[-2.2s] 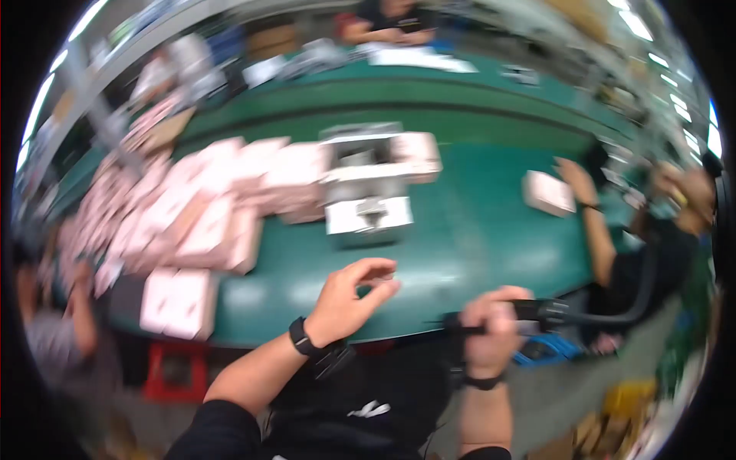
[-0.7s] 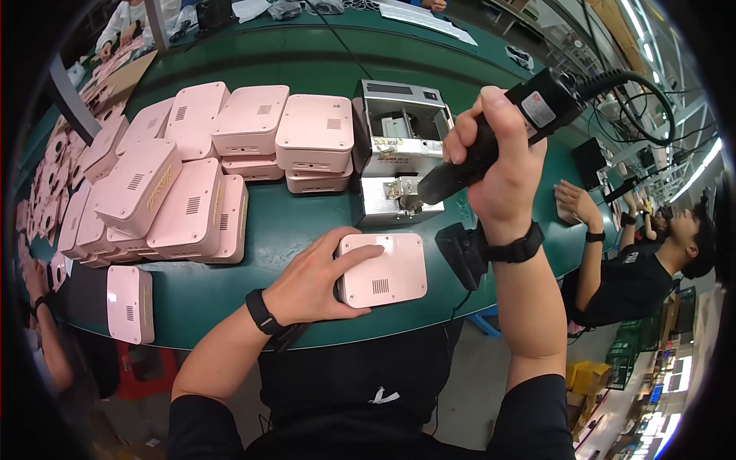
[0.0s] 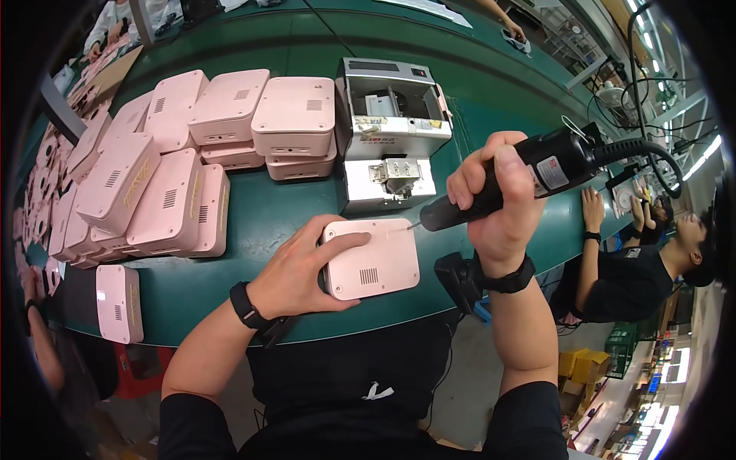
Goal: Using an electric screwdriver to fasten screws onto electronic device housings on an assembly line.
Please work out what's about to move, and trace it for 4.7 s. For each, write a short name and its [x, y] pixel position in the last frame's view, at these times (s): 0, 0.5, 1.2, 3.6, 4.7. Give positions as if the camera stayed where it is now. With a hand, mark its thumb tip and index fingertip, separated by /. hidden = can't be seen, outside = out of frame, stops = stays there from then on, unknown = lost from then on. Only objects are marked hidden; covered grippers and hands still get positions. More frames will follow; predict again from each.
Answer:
black electric screwdriver: [512, 178] [512, 181] [501, 127] [399, 184] [510, 129]
pink device housing: [371, 258] [371, 258] [361, 263] [351, 257] [356, 252]
right hand: [503, 150]/[487, 148] [499, 156]/[485, 154] [509, 84]/[482, 91] [463, 138]/[416, 121] [544, 78]/[504, 81]

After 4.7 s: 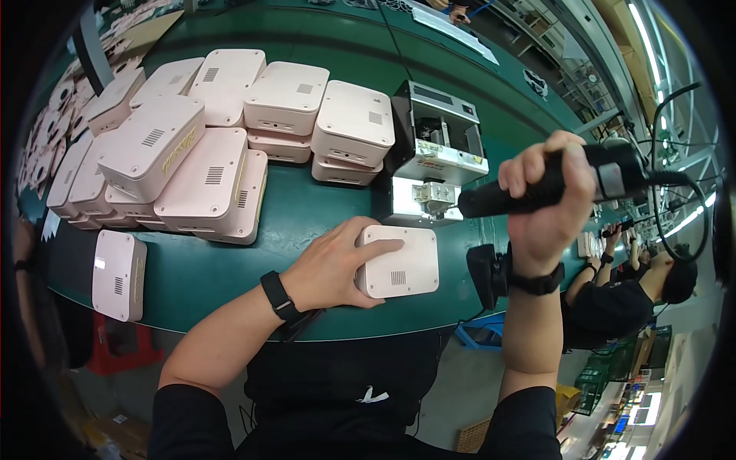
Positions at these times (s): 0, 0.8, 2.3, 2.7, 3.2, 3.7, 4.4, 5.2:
black electric screwdriver: [552, 182] [543, 272] [539, 269] [518, 290] [522, 285] [533, 196] [484, 312] [474, 322]
right hand: [585, 151]/[554, 144] [571, 256]/[547, 243] [585, 247]/[549, 233] [544, 286]/[516, 259] [552, 287]/[524, 252] [562, 162]/[532, 160] [530, 350]/[495, 273] [494, 343]/[473, 286]

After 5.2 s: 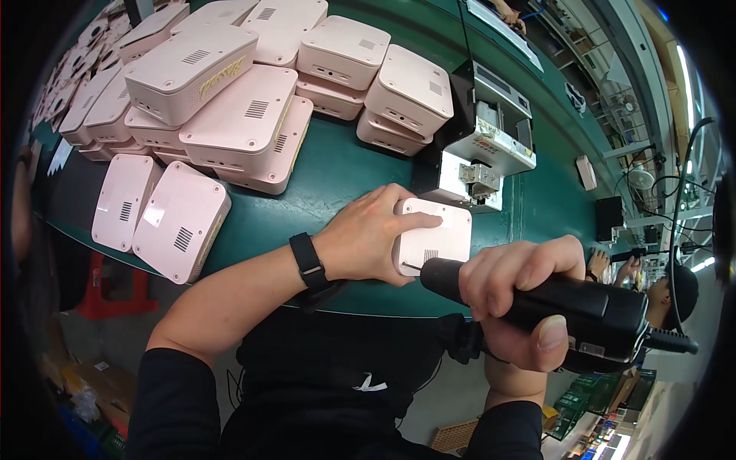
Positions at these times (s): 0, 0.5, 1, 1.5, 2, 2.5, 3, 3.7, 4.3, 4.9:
black electric screwdriver: [538, 305] [597, 196] [598, 302] [562, 399] [548, 388] [542, 370] [590, 335] [573, 238] [570, 234] [591, 180]
pink device housing: [434, 236] [430, 240] [435, 241] [528, 261] [568, 238] stops
pink device housing: [181, 222] [181, 222] [181, 222] [181, 222] [181, 222] [245, 254] [430, 257] [422, 255] stops
left hand: [406, 272]/[436, 221] [402, 273]/[434, 223] [404, 280]/[435, 226] [533, 235]/[510, 263] [343, 259]/[351, 212] [256, 286]/[258, 234] [395, 297]/[446, 241] [383, 290]/[430, 237] [382, 287]/[429, 237] [387, 289]/[430, 229]
right hand: [566, 326]/[533, 270] [626, 174]/[603, 162] [637, 297]/[614, 278] [576, 407]/[565, 388] [559, 394]/[549, 378] [566, 371]/[552, 355] [622, 332]/[609, 310] [587, 220]/[572, 209] [583, 216]/[567, 206] [612, 155]/[591, 148]

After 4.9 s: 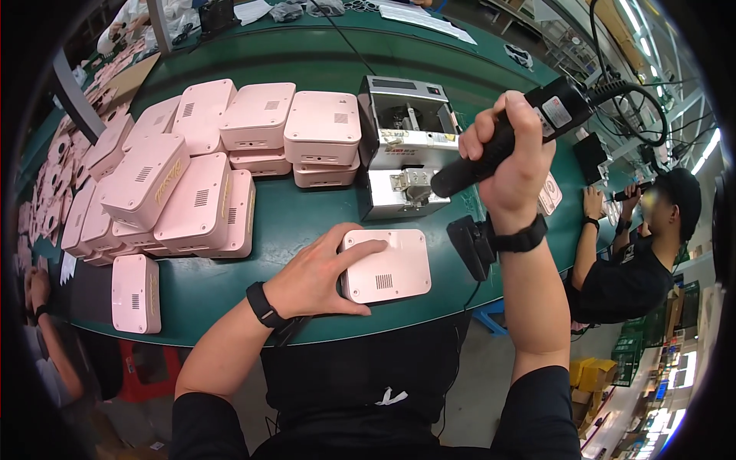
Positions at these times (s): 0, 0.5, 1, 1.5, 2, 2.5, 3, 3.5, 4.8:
black electric screwdriver: [512, 138] [483, 176] [487, 179] [482, 176] [506, 148] [445, 169] [432, 170] [507, 150] [518, 254]
left hand: [366, 309]/[385, 244] [366, 306]/[385, 244] [366, 303]/[385, 245] [365, 302]/[385, 244] [367, 304]/[386, 245] [367, 304]/[387, 245] [366, 303]/[388, 248] [364, 298]/[384, 243] [358, 293]/[380, 237]
right hand: [523, 102]/[501, 105] [500, 140]/[472, 140] [499, 149]/[470, 149] [496, 144]/[473, 145] [524, 107]/[497, 110] [436, 143]/[413, 139] [399, 156]/[390, 150] [508, 107]/[485, 106] [535, 239]/[510, 227]

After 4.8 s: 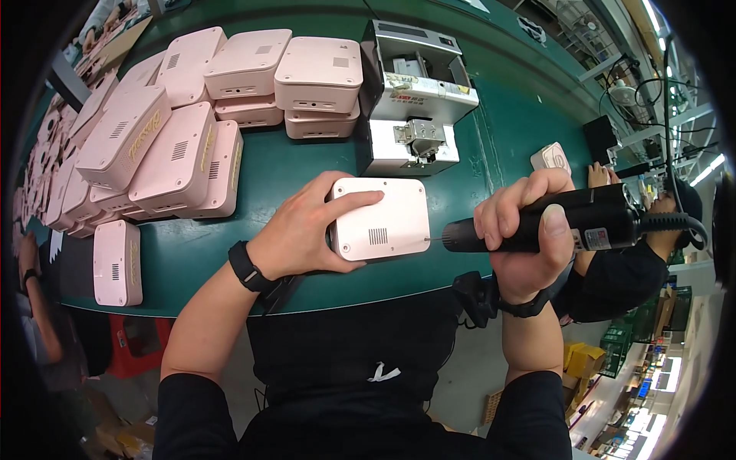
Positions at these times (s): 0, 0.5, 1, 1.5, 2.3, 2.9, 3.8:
black electric screwdriver: [541, 224] [540, 102] [534, 234] [511, 253] [556, 125] [547, 100] [464, 260]
pink device housing: [379, 217] [383, 221] [386, 216] [388, 220] [387, 219] [395, 214] [402, 211]
left hand: [353, 259]/[379, 197] [356, 260]/[382, 201] [358, 258]/[381, 198] [358, 262]/[382, 200] [361, 262]/[383, 202] [363, 260]/[385, 198] [368, 254]/[383, 197]
right hand: [561, 209]/[531, 193] [563, 63]/[534, 60] [590, 223]/[535, 186] [545, 263]/[512, 208] [596, 93]/[557, 81] [577, 54]/[538, 54] [587, 292]/[499, 186]

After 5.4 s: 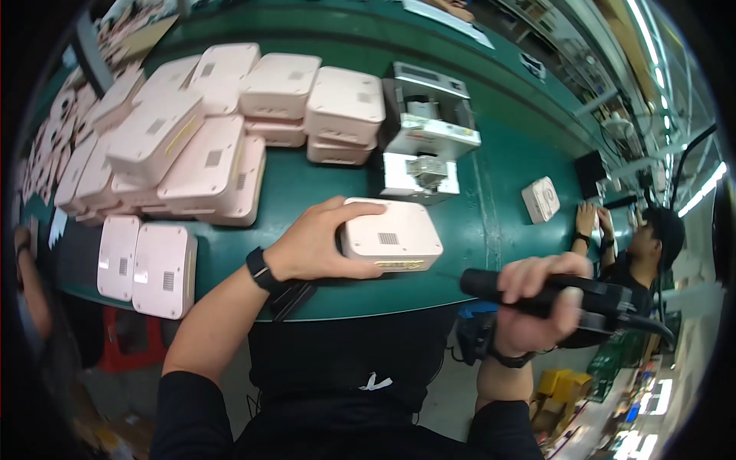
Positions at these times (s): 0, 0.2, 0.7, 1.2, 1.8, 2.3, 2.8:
black electric screwdriver: [546, 297] [528, 316] [512, 331] [530, 320] [527, 291] [570, 240] [536, 138]
pink device housing: [391, 235] [394, 247] [489, 220] [517, 202] [517, 202] [517, 202] hidden
pink device housing: [164, 270] [164, 270] [164, 270] [164, 270] [338, 275] [407, 248] [400, 238]
left hand: [369, 272]/[386, 214] [383, 277]/[393, 225] [485, 205]/[480, 231] [314, 279]/[302, 230] [322, 307]/[333, 255] [374, 285]/[408, 234] [367, 276]/[397, 224]
right hand: [583, 299]/[569, 261] [524, 310]/[525, 290] [497, 317]/[506, 304] [539, 315]/[534, 301] [531, 278]/[529, 267] [580, 220]/[572, 207] [537, 105]/[525, 113]

